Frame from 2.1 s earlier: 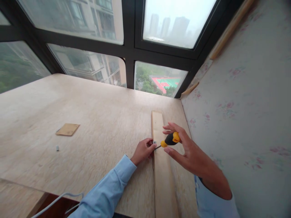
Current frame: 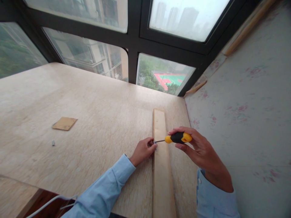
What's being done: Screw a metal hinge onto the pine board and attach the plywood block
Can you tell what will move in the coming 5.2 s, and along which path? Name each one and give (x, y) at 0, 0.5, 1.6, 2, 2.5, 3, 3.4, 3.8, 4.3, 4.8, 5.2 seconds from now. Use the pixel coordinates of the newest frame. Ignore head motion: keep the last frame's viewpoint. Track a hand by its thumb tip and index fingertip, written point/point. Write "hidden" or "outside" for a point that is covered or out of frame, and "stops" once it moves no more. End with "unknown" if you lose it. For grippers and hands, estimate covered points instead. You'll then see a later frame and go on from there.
yellow and black screwdriver: (174, 139) (175, 139) (174, 132) (173, 136) (175, 136) (173, 136) (174, 135) (176, 136) (180, 135) (176, 135) (174, 133)
right hand: (177, 144)/(175, 131) (178, 144)/(176, 132) (169, 133)/(179, 115) (178, 139)/(178, 118) (180, 138)/(182, 117) (172, 142)/(179, 116) (168, 137)/(177, 116) (177, 142)/(175, 121) (181, 140)/(184, 116) (173, 139)/(183, 114) (167, 136)/(180, 115)

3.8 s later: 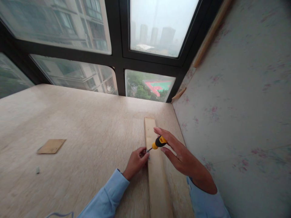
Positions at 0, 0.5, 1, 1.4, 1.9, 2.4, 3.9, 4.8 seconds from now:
yellow and black screwdriver: (157, 144) (161, 142) (158, 142) (159, 141) (158, 142) (156, 143) (180, 165) (181, 169)
left hand: (149, 153)/(149, 149) (149, 153)/(149, 150) (149, 153)/(150, 150) (149, 153)/(150, 150) (149, 154)/(150, 150) (149, 154)/(150, 157) (149, 155)/(149, 148) (149, 159)/(151, 151)
right hand: (162, 149)/(157, 130) (166, 146)/(164, 124) (158, 146)/(163, 122) (154, 144)/(163, 122) (154, 146)/(164, 120) (149, 142)/(161, 126) (174, 154)/(179, 151) (152, 177)/(159, 158)

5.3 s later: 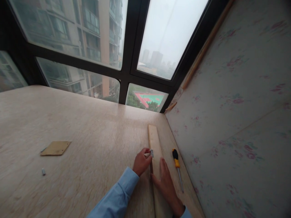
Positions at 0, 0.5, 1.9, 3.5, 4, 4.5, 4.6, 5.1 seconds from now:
small square plywood block: (56, 148) (56, 148) (56, 148) (57, 150) (68, 150) (121, 137) (134, 136) (146, 143)
right hand: (154, 174)/(160, 157) (154, 174)/(160, 159) (153, 174)/(160, 159) (57, 161)/(60, 144) (72, 157)/(73, 138) (123, 145)/(127, 128) (135, 143)/(139, 128) (148, 150)/(152, 136)

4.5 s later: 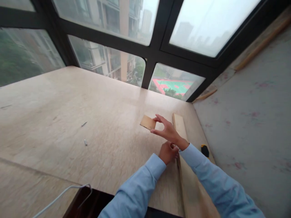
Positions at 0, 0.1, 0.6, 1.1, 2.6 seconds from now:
small square plywood block: (148, 123) (161, 123) (176, 133) (176, 138) (175, 139)
small metal hinge: (179, 150) (178, 145) (183, 145) stops
left hand: (179, 148)/(179, 149) (177, 148)/(178, 146) (175, 142)/(174, 140) (174, 136)/(174, 141) (173, 140)/(172, 137)
right hand: (151, 131)/(155, 114) (163, 131)/(167, 116) (176, 141)/(180, 127) (175, 147)/(179, 132) (179, 148)/(178, 136)

